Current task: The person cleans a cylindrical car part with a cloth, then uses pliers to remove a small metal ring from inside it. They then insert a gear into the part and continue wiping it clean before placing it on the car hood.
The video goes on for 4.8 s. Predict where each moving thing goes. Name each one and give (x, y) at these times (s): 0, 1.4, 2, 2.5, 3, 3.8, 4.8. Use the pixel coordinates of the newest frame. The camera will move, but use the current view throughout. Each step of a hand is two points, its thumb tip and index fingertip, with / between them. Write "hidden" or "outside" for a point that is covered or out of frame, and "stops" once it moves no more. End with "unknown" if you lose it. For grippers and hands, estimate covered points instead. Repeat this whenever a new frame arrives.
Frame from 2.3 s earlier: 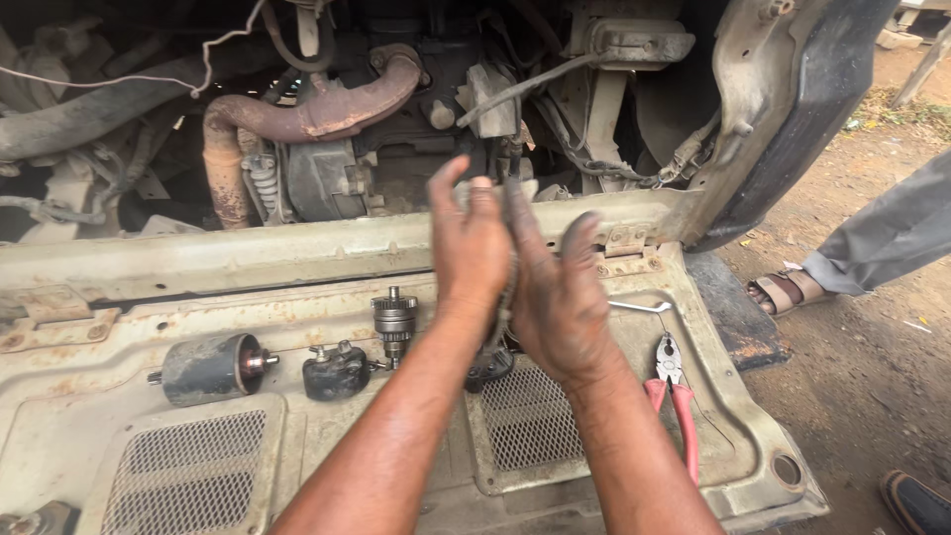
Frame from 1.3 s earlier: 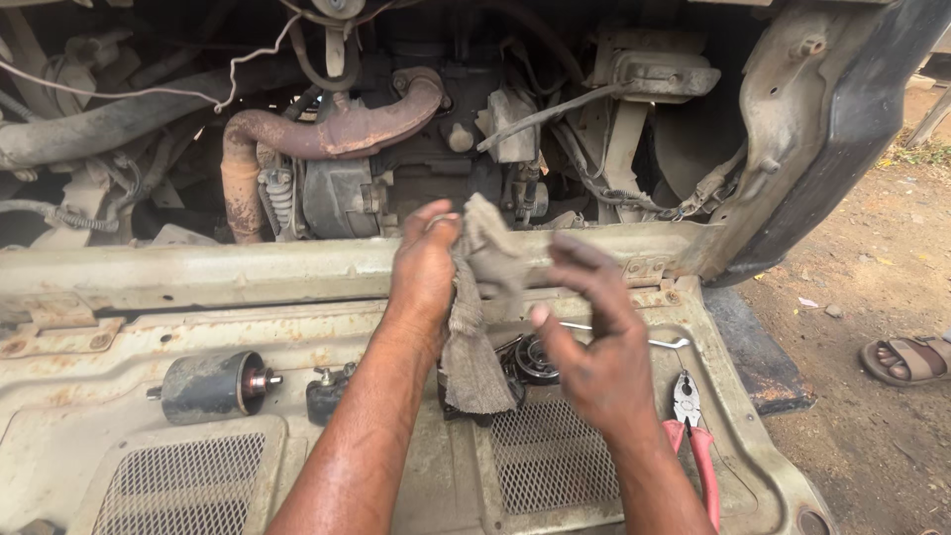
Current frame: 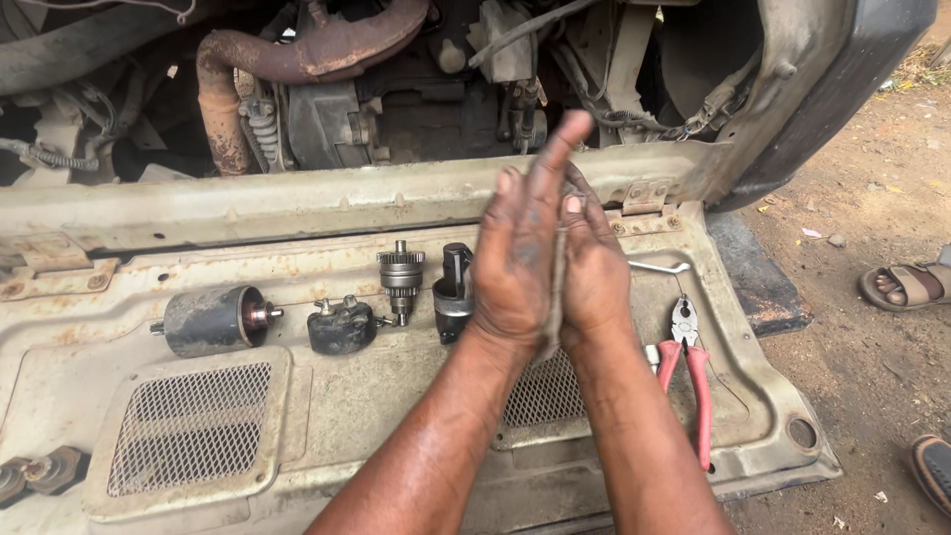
grey cloth rag: (556, 290) (570, 205) (551, 248) (632, 231) (663, 241) (569, 261) (580, 304)
black conical starter motor housing with silver band: (455, 294) (455, 294) (455, 294) (457, 279) (458, 273) (535, 216) (547, 226)
left hand: (499, 185)/(564, 134) (528, 217)/(573, 172) (458, 175)/(559, 181) (448, 148)/(549, 120) (494, 331)/(434, 237) (558, 287)/(530, 160) (590, 235)/(564, 176)
right hand: (562, 205)/(556, 173) (562, 153)/(567, 127) (515, 231)/(520, 218) (692, 167)/(675, 174) (736, 182)/(713, 188) (594, 211)/(611, 203) (603, 304)/(620, 231)

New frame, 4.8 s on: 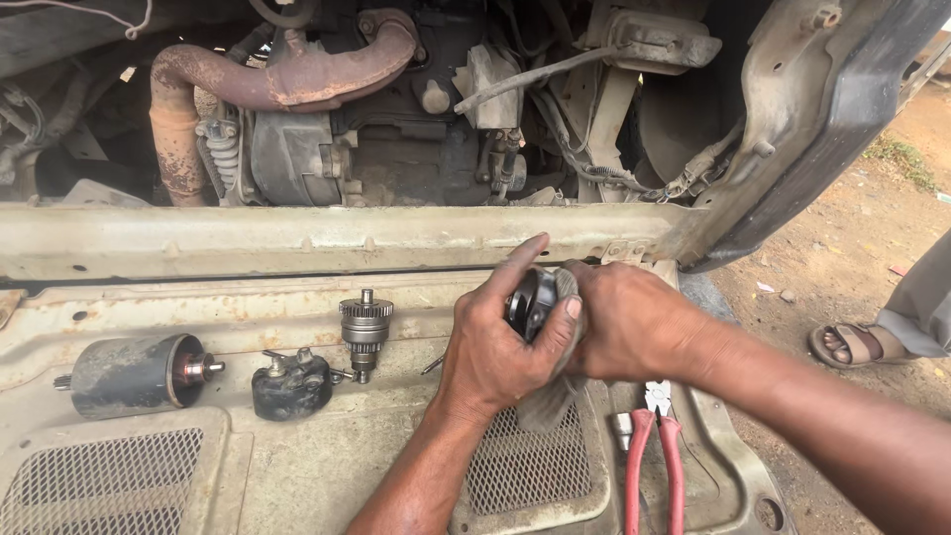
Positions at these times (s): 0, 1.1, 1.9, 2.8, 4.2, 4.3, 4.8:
grey cloth rag: (556, 364) (742, 390) (625, 398) (580, 287) (588, 325) (550, 320) (599, 383)
black conical starter motor housing with silver band: (532, 305) (658, 389) (572, 341) (529, 312) (515, 303) (514, 347) (522, 359)
left hand: (572, 304)/(543, 235) (631, 404)/(627, 256) (599, 359)/(574, 228) (567, 304)/(542, 259) (472, 269)/(471, 261) (491, 266)/(502, 256) (553, 297)/(524, 241)
right hand: (580, 367)/(597, 287) (612, 378)/(572, 355) (625, 381)/(609, 353) (566, 356)/(581, 260) (622, 338)/(604, 244) (590, 394)/(557, 292) (553, 361)/(574, 314)

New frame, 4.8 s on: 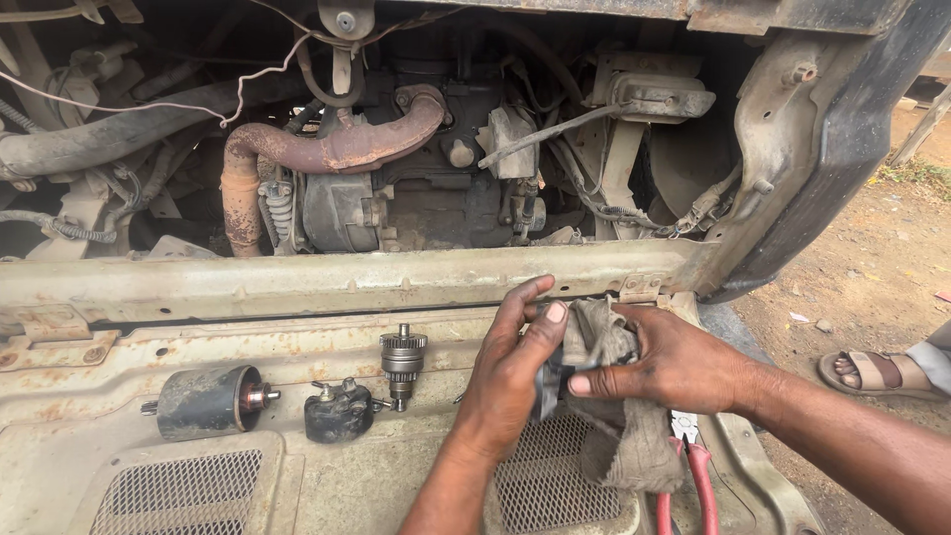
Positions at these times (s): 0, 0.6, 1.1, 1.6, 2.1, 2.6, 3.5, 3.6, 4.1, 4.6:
grey cloth rag: (621, 401) (680, 336) (634, 357) (633, 359) (562, 419) (642, 448) (614, 428) (620, 421) (677, 331) (589, 371)
black conical starter motor housing with silver band: (547, 372) (546, 346) (541, 346) (540, 340) (527, 331) (568, 380) (567, 379) (572, 387) (567, 362) (595, 400)
left hand: (573, 316)/(549, 271) (508, 323)/(527, 306) (511, 327)/(521, 320) (504, 325)/(511, 320) (544, 342)/(522, 316) (575, 416)/(573, 335) (586, 416)/(566, 339) (581, 426)/(575, 346) (537, 368)/(549, 310) (564, 374)/(573, 355)
right hand: (577, 378)/(598, 339) (676, 264)/(721, 295) (647, 301)/(676, 313) (666, 344)/(656, 345) (596, 400)/(568, 332) (629, 408)/(584, 417) (613, 413)/(585, 399) (617, 404)/(570, 404) (688, 333)/(642, 284) (601, 375)/(573, 331)

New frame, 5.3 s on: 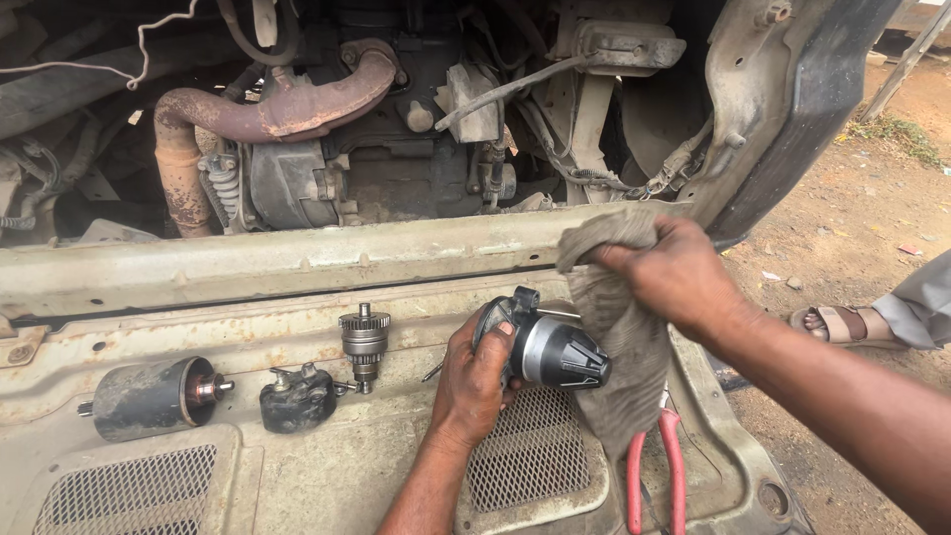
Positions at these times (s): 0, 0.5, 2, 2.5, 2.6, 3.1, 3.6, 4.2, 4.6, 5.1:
grey cloth rag: (621, 327) (594, 391) (607, 336) (568, 384) (565, 367) (626, 338) (602, 321) (500, 370) (532, 426) (472, 367)
black conical starter motor housing with silver band: (544, 348) (546, 363) (549, 391) (571, 423) (565, 414) (453, 310) (472, 307) (516, 316) (464, 309) (451, 301)
left hand: (507, 329)/(527, 322) (514, 340)/(516, 314) (470, 309)/(559, 342) (497, 314)/(550, 359) (488, 317)/(541, 341) (354, 309)/(434, 280) (406, 303)/(451, 279) (441, 308)/(468, 287) (375, 309)/(422, 279) (402, 349)/(401, 285)
right hand: (603, 260)/(599, 251) (562, 351)/(523, 313) (579, 280)/(569, 281) (536, 358)/(516, 334) (542, 332)/(517, 312) (624, 279)/(625, 270) (612, 245)/(590, 264) (534, 417)/(496, 363) (547, 445)/(534, 410) (501, 413)/(490, 348)

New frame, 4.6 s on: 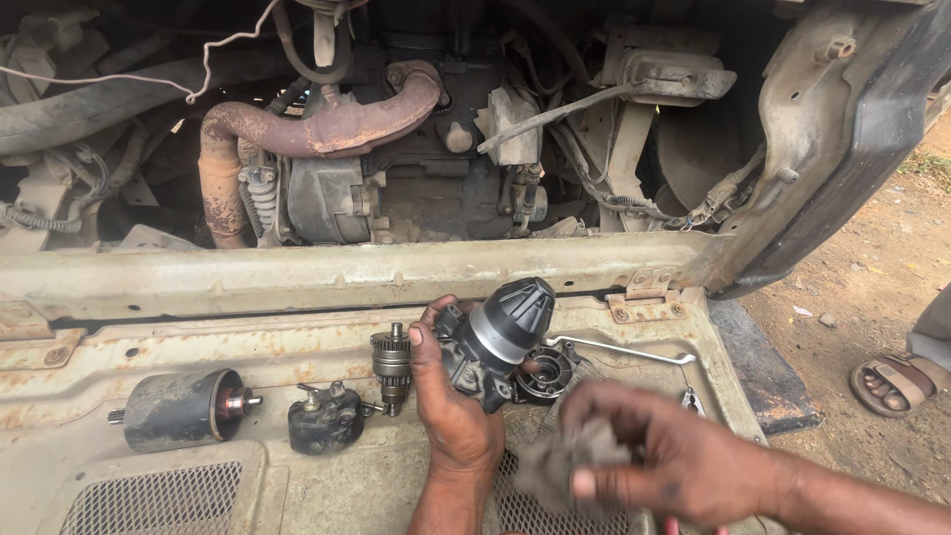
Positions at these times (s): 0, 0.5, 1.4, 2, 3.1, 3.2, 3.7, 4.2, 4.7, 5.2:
grey cloth rag: (568, 464) (500, 400) (623, 426) (625, 432) stops
black conical starter motor housing with silver band: (499, 336) (490, 329) (464, 332) (462, 337) (466, 336) (464, 339) (464, 331) (476, 334) (484, 336) (483, 327)
left hand: (410, 333)/(456, 302) (442, 379)/(436, 308) (387, 340)/(431, 295) (393, 345)/(431, 302) (401, 345)/(443, 300) (397, 345)/(444, 299) (402, 342)/(450, 295) (413, 339)/(465, 298) (421, 337)/(473, 301) (429, 331)/(459, 300)
right hand: (584, 486)/(568, 446) (540, 452)/(527, 379) (634, 387)/(629, 388) (627, 396)/(623, 381) (627, 398)/(621, 384) (624, 399)/(615, 380) (626, 396)/(618, 383) (623, 397)/(614, 383) (626, 399)/(618, 382) (624, 390)/(621, 376)

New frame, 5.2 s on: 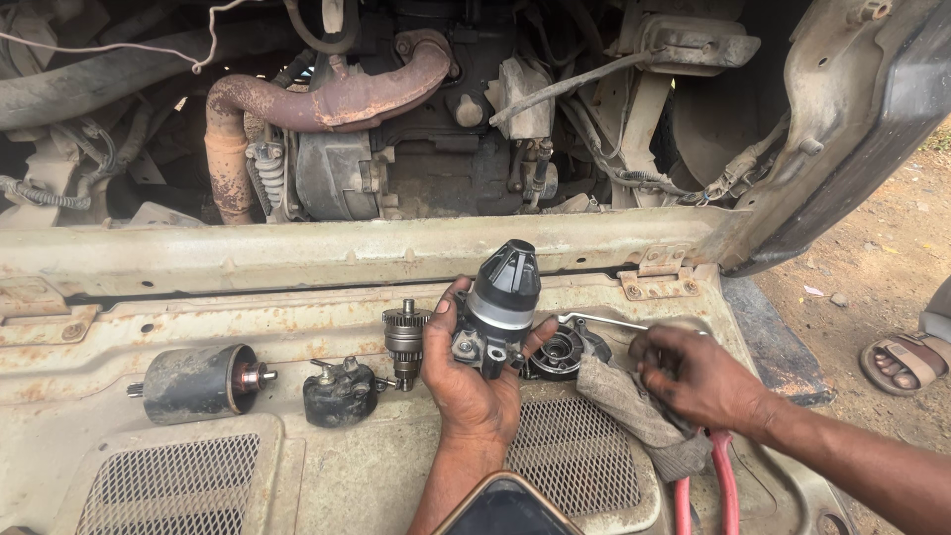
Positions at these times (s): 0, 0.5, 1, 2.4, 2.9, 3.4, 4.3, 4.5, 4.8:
grey cloth rag: (639, 416) (663, 434) (663, 434) (542, 373) (577, 378) (554, 419) (577, 370) (562, 374) (574, 365)
black conical starter motor housing with silver band: (498, 305) (537, 321) (560, 326) (485, 307) (470, 307) (489, 309) (496, 320) (494, 318) (477, 318)
left hand: (444, 308)/(473, 278) (498, 334)/(480, 252) (496, 305)/(537, 265) (430, 301)/(475, 272) (415, 306)/(460, 267) (428, 302)/(488, 275) (404, 308)/(489, 262) (411, 307)/(494, 269) (416, 306)/(481, 265)
right hand: (637, 372)/(633, 358) (570, 386)/(576, 320) (599, 366)/(568, 297) (543, 400)/(526, 346) (567, 342)/(554, 320) (545, 394)/(542, 372) (574, 359)/(567, 287) (567, 395)/(551, 318) (559, 386)/(559, 311)

